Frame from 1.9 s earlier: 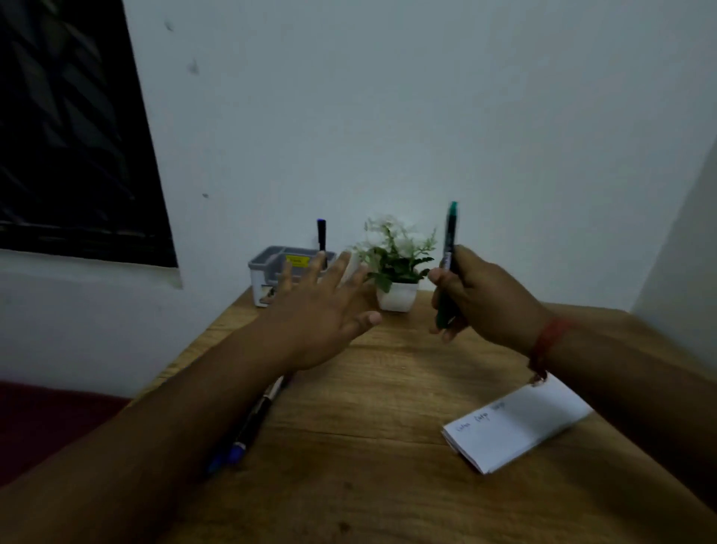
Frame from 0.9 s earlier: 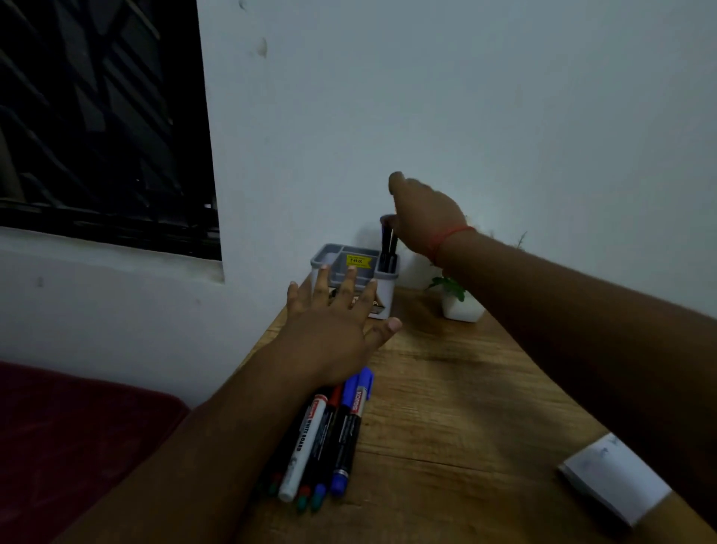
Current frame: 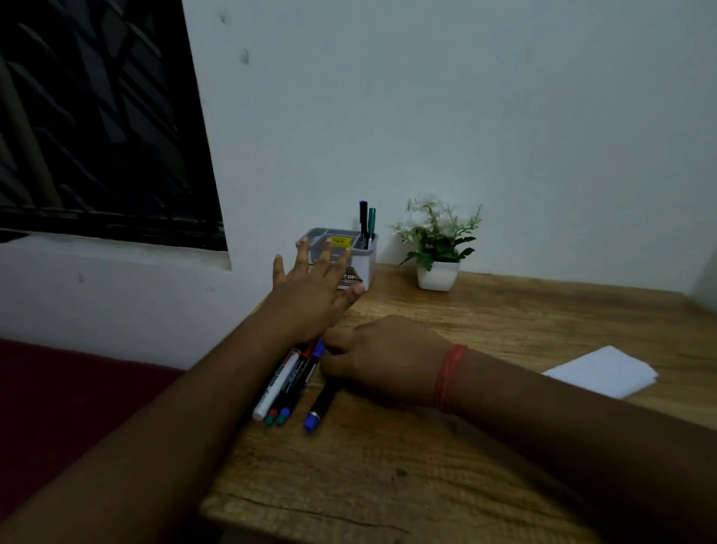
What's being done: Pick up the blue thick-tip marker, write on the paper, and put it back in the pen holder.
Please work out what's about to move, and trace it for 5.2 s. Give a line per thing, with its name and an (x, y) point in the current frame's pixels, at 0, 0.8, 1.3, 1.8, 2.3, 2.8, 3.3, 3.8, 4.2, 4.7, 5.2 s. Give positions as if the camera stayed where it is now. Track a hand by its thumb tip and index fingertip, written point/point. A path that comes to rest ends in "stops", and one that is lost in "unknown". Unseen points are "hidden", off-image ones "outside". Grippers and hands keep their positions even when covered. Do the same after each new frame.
blue thick-tip marker: (325, 399) (613, 317) (618, 313) (627, 313) (617, 328) (615, 352) (631, 362) (626, 363) (630, 358) stops
wide blue marker cap: hidden (544, 331) (546, 323) (495, 339) (499, 353) stops
left hand: (361, 285)/(348, 245) (547, 339)/(555, 315) (557, 325)/(555, 340) (505, 342)/(495, 332) (512, 343)/(491, 298) (520, 367)/(497, 312) (522, 366)/(501, 306) stops
right hand: (354, 375)/(330, 365) (573, 324)/(577, 318) (576, 316)/(579, 315) (589, 316)/(587, 315) (579, 332)/(571, 329) (567, 344)/(567, 348) (575, 374)/(577, 369) (573, 373)/(578, 373) (578, 369)/(584, 369) (579, 369)/(586, 370) (580, 366)/(591, 369)

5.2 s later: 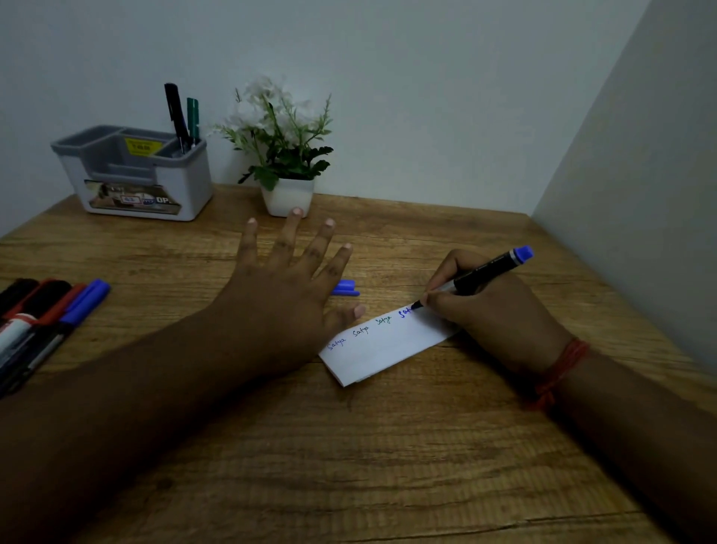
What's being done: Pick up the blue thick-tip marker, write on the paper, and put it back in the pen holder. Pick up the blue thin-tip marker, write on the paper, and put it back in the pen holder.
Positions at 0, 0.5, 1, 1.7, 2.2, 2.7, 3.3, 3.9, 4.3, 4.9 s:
blue thick-tip marker: (472, 279) (475, 279) (519, 258) (464, 272) (467, 272) (452, 275) (454, 271) (283, 157) (151, 82) (158, 111)
wide blue marker cap: (344, 287) (344, 287) (344, 287) (340, 286) (364, 267) (377, 274) (381, 273) (274, 221) hidden hidden
left hand: (363, 301)/(349, 235) (365, 304)/(351, 237) (366, 303)/(352, 231) (341, 287)/(341, 274) (353, 266)/(365, 243) (368, 267)/(381, 261) (369, 269)/(384, 272) (147, 232)/(141, 161) (93, 245)/(87, 167) (104, 251)/(98, 187)
right hand: (424, 294)/(432, 298) (427, 295)/(435, 297) (460, 257)/(468, 260) (431, 276)/(421, 254) (445, 268)/(429, 259) (431, 272)/(426, 264) (423, 275)/(424, 276) (257, 139)/(253, 154) (156, 86)/(183, 87) (131, 107)/(121, 94)

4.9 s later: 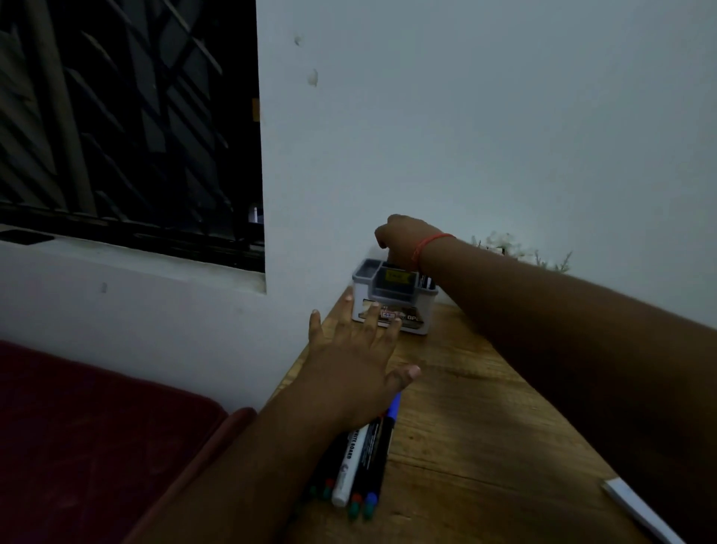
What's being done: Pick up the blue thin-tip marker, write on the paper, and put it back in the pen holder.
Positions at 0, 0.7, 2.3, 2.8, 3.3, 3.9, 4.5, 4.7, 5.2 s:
blue thick-tip marker: (426, 257) (416, 272) (416, 272) (416, 272) hidden hidden hidden hidden hidden
blue thin-tip marker: (382, 454) (377, 451) outside outside outside outside outside outside outside
slim blue marker cap: (394, 407) (395, 388) (633, 402) (677, 412) (618, 406) (607, 421) (601, 420) stops
folded white paper: (642, 510) (642, 510) (642, 510) (642, 510) (642, 510) (688, 500) outside stops
left hand: (414, 365)/(398, 313) (406, 387)/(386, 383) (631, 374)/(644, 403) (678, 379)/(699, 408) (610, 384)/(606, 398) (612, 408)/(592, 391) (645, 429)/(600, 357) stops
right hand: (399, 251)/(390, 242) (606, 411)/(588, 363) (682, 417)/(684, 423) unknown

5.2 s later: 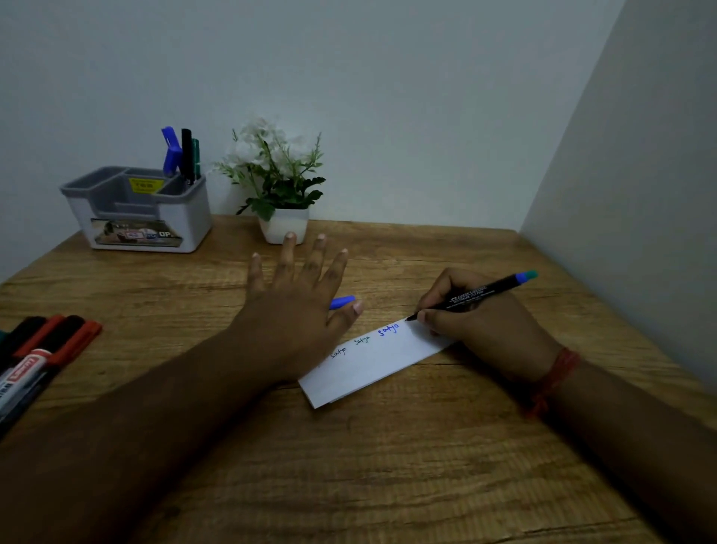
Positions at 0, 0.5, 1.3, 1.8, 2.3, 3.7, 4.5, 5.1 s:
blue thin-tip marker: (472, 296) (468, 300) (474, 293) (475, 294) (474, 291) (473, 298) (468, 287) (470, 278)
slim blue marker cap: (342, 302) (342, 302) (342, 302) (342, 302) (342, 302) (351, 283) (376, 283) (399, 284)
left hand: (359, 301)/(344, 244) (357, 300)/(345, 243) (358, 302)/(346, 245) (358, 303)/(347, 245) (357, 303)/(345, 245) (336, 277)/(348, 275) (363, 274)/(372, 279) (388, 275)/(399, 282)
right hand: (424, 316)/(428, 313) (422, 320)/(425, 318) (425, 314)/(432, 314) (431, 315)/(434, 315) (429, 312)/(435, 313) (429, 295)/(423, 287) (436, 290)/(434, 282) (419, 280)/(427, 276)

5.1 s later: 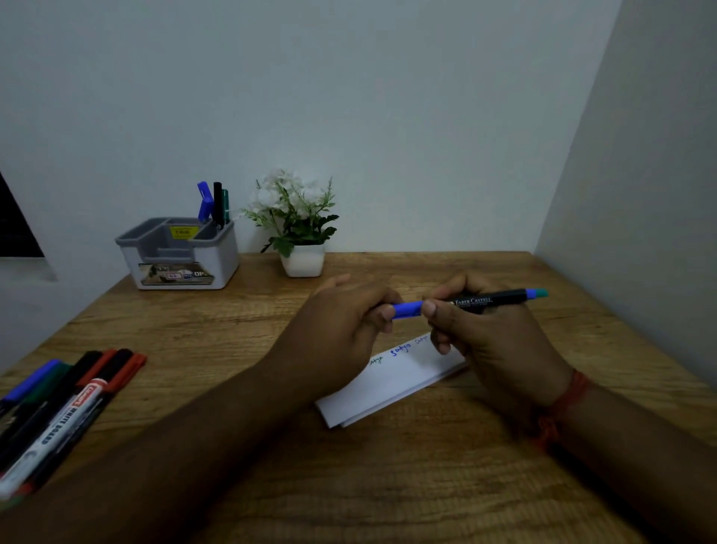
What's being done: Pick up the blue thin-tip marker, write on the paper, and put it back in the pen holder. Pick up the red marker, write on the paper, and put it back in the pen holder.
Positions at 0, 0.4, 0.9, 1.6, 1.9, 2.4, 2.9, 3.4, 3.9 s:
blue thin-tip marker: (470, 302) (388, 248) (211, 192) (189, 212) (185, 215) (178, 221) (178, 221) hidden hidden
slim blue marker cap: (407, 310) (380, 297) (310, 265) (225, 226) (191, 211) stops
red thin-tip marker: (88, 421) (88, 421) (88, 421) (88, 421) (88, 421) (103, 417) (152, 382) (390, 327) (402, 325)
slim red marker cap: (125, 374) (125, 374) (125, 374) (125, 374) (125, 374) (143, 363) (194, 342) (356, 287) (356, 302)
left hand: (392, 303)/(405, 309) (329, 282)/(320, 221) (140, 276)/(122, 217) (141, 290)/(138, 240) (155, 318)/(168, 287) (158, 351)/(140, 349) (225, 309)/(222, 303) (353, 269)/(365, 282) (349, 281)/(359, 302)
right hand: (422, 306)/(429, 302) (374, 257)/(371, 269) (225, 186)/(232, 189) (190, 194)/(188, 186) (160, 227)/(150, 202) unknown

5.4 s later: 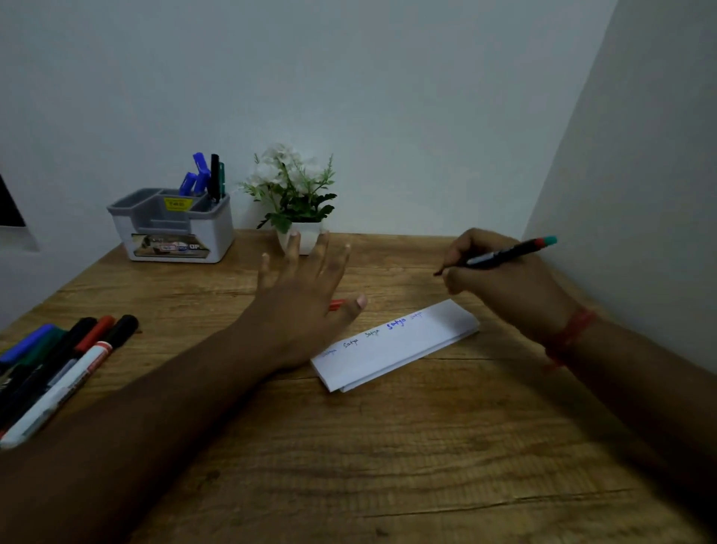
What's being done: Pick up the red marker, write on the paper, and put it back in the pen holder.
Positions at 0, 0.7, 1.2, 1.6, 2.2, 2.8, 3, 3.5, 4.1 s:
red thin-tip marker: (496, 257) (484, 291) (482, 293) (482, 291) (483, 291) (485, 289) (484, 289) (507, 277) (506, 288)
left hand: (362, 297)/(348, 240) (363, 306)/(353, 255) (362, 308)/(352, 257) (363, 308)/(353, 258) (363, 307)/(353, 257) (363, 308)/(353, 258) (363, 308)/(352, 258) (363, 305)/(356, 256) (333, 307)/(329, 280)
right hand: (448, 277)/(450, 270) (444, 310)/(444, 308) (444, 314)/(444, 313) (444, 311)/(445, 310) (444, 308)/(447, 308) (448, 307)/(448, 308) (448, 307)/(450, 307) (461, 291)/(464, 293) (450, 289)/(451, 281)

